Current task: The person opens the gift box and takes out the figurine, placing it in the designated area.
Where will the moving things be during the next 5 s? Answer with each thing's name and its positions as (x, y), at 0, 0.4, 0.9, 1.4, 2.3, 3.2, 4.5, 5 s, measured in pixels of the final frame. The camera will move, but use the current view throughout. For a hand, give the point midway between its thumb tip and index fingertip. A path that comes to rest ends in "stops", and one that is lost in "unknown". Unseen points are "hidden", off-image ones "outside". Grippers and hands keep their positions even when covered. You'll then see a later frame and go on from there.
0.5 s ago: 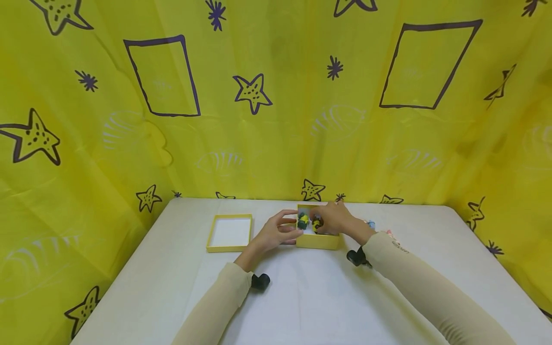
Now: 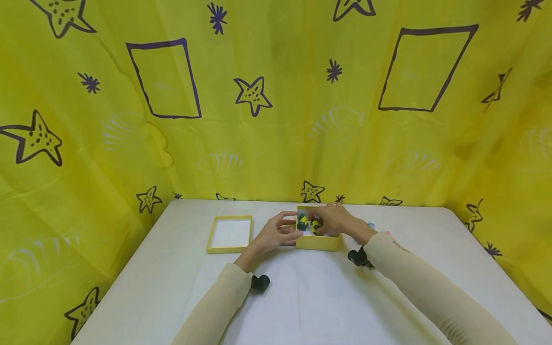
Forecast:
yellow and black figurine: (317, 224) (316, 221) (320, 213) (329, 212) (365, 218) (388, 239) (387, 258) (387, 258)
right hand: (316, 228) (317, 222) (321, 215) (330, 215) (367, 222) (391, 241) (390, 259) (389, 258)

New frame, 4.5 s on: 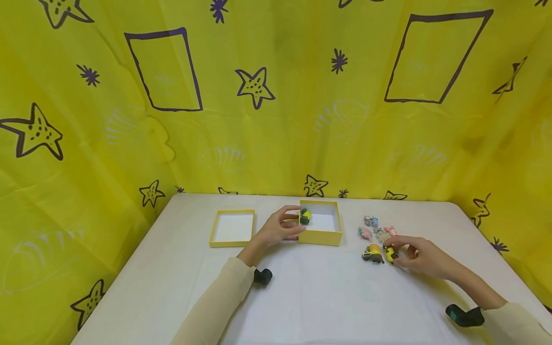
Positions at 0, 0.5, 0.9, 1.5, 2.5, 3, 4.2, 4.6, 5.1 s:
right hand: (394, 254) (393, 254) (393, 254) (394, 255) (390, 237) (375, 216) (328, 198) (320, 201) (314, 208)

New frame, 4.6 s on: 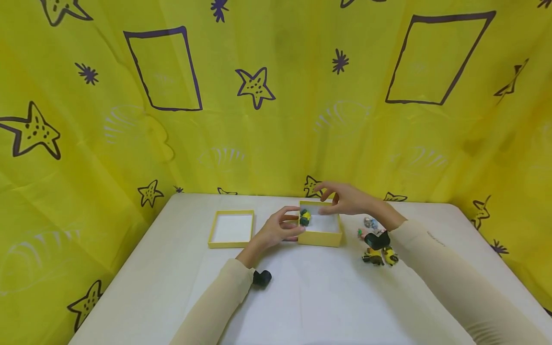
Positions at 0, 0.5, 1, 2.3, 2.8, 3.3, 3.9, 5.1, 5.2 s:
yellow figurine with green base: (305, 218) (305, 218) (305, 218) (307, 219) (307, 219) (307, 219) (312, 213) (324, 208) (325, 208)
right hand: (320, 203) (314, 209) (309, 217) (308, 222) (308, 222) (309, 220) (316, 215) (328, 211) (329, 211)

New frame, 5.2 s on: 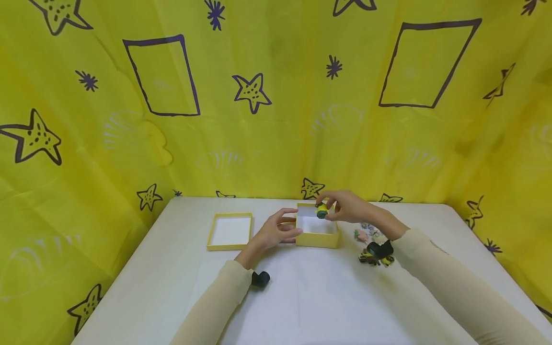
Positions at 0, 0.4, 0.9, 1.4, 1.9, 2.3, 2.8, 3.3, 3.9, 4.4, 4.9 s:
yellow figurine with green base: (322, 210) (330, 211) (342, 214) (358, 220) (374, 227) (388, 235) (398, 242) (403, 250) stops
right hand: (325, 212) (334, 213) (346, 216) (364, 221) (380, 229) (393, 236) (405, 243) (409, 250) (409, 255) stops

